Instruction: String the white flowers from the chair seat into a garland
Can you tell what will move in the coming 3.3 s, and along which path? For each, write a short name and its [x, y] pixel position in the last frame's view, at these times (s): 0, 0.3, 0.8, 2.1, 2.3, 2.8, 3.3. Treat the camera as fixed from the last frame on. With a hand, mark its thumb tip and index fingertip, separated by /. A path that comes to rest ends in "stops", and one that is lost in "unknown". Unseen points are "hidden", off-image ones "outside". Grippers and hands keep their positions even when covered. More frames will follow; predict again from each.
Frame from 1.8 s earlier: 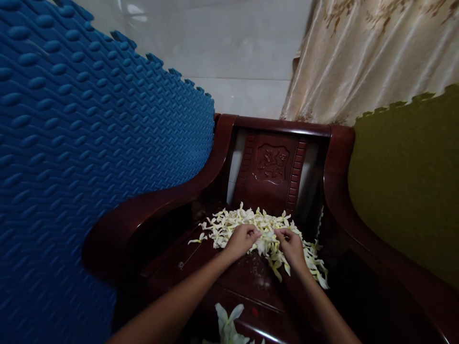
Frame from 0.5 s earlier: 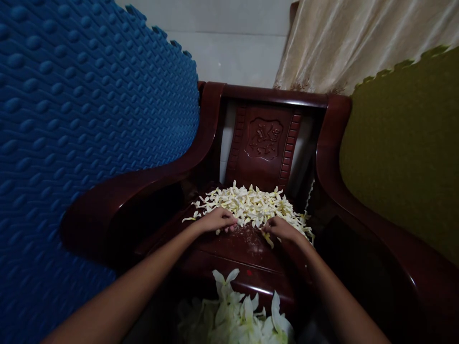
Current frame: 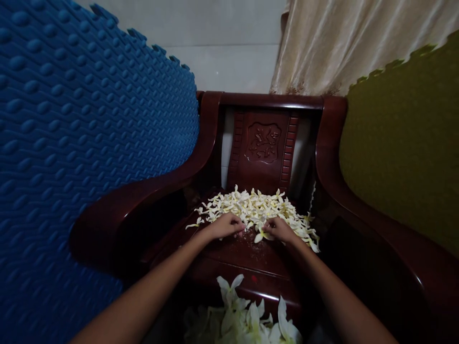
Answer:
white flower with yellow centre: [259, 229] [252, 223] [254, 220] hidden hidden hidden hidden
small white flower: hidden hidden hidden [259, 219] [256, 221] [257, 258] hidden
left hand: [249, 226]/[244, 235] [250, 214]/[248, 216] [256, 213]/[251, 215] [257, 211]/[256, 212] [257, 211]/[255, 213] [249, 200]/[244, 202] [259, 212]/[252, 213]

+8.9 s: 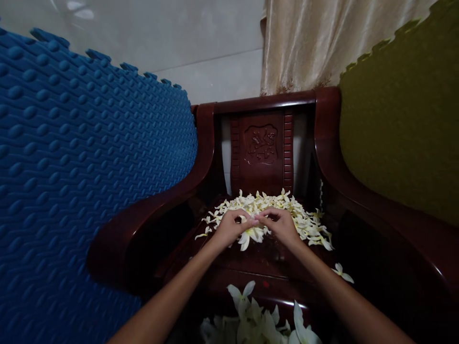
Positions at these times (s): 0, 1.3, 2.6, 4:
left hand: [259, 222]/[253, 224] [264, 226]/[252, 228] [265, 207]/[259, 214] [277, 209]/[274, 218]
right hand: [256, 216]/[257, 218] [257, 218]/[258, 220] [274, 208]/[272, 211] [295, 216]/[283, 223]

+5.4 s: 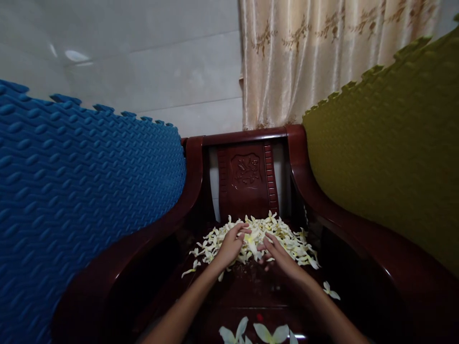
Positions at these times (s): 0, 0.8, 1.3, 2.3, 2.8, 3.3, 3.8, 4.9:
white flower with long petals: [252, 243] [259, 254] [257, 252] [257, 257] [256, 257] [259, 251] [258, 255] [259, 255]
left hand: [246, 234]/[251, 226] [262, 234]/[260, 229] [264, 237]/[262, 230] [267, 240]/[264, 248] [266, 239]/[258, 248] [262, 233]/[262, 239] [263, 236]/[263, 243] [266, 239]/[262, 247]
right hand: [265, 240]/[262, 234] [263, 250]/[268, 249] [260, 255]/[264, 250] [260, 249]/[260, 251] [261, 246]/[260, 249] [263, 244]/[262, 247] [260, 249]/[264, 254] [260, 248]/[263, 253]

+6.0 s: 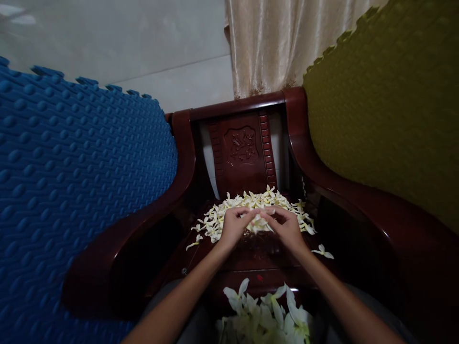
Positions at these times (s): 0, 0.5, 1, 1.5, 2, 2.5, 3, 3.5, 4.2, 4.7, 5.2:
white flower with long petals: [258, 222] [258, 247] [284, 287] hidden hidden hidden hidden hidden hidden hidden hidden
white flower: hidden [284, 203] [278, 209] [264, 231] [268, 256] hidden hidden hidden hidden hidden hidden
white three-petalled flower: hidden hidden hidden hidden hidden [258, 231] [270, 251] hidden hidden hidden hidden
white flower with narrow petals: hidden hidden hidden hidden hidden hidden hidden [255, 233] [258, 233] [265, 227] [266, 268]
left hand: [261, 210]/[257, 218] [270, 219]/[270, 242] [265, 211]/[269, 231] [269, 218]/[273, 219] [250, 204]/[250, 208] [266, 219]/[257, 225] [251, 202]/[251, 210] [265, 215]/[257, 230] [266, 220]/[264, 229] [263, 214]/[266, 224] [258, 208]/[265, 227]
right hand: [263, 214]/[262, 210] [279, 203]/[278, 204] [274, 207]/[272, 208] [265, 215]/[263, 213] [259, 225]/[258, 236] [264, 217]/[263, 214] [260, 225]/[263, 236] [266, 211]/[261, 218] [265, 215]/[263, 215] [274, 209]/[275, 210] [279, 203]/[276, 216]

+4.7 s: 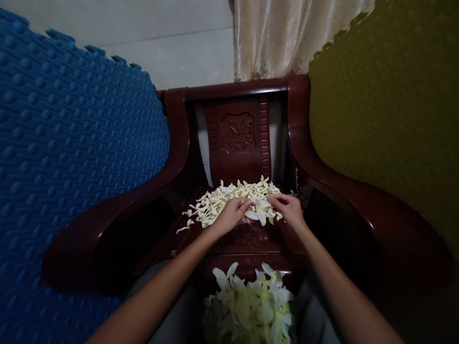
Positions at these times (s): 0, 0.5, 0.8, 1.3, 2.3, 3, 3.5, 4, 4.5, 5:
white flower with narrow petals: [257, 214] [255, 252] stops
left hand: [256, 202]/[257, 211] [251, 195]/[257, 214] [252, 197]/[252, 206] [251, 196]/[250, 206] [255, 207]/[255, 198] [254, 202]/[253, 205] [252, 199]/[253, 204] [251, 200]/[247, 202] [252, 198]/[250, 206] [250, 197]/[248, 209]
right hand: [267, 197]/[267, 198] [272, 192]/[268, 205] [266, 211]/[267, 211] [258, 212]/[260, 210] [252, 212]/[250, 213] [249, 214]/[248, 217] [248, 213]/[248, 218] [252, 205]/[251, 203] [249, 207]/[254, 206] [251, 202]/[254, 199]

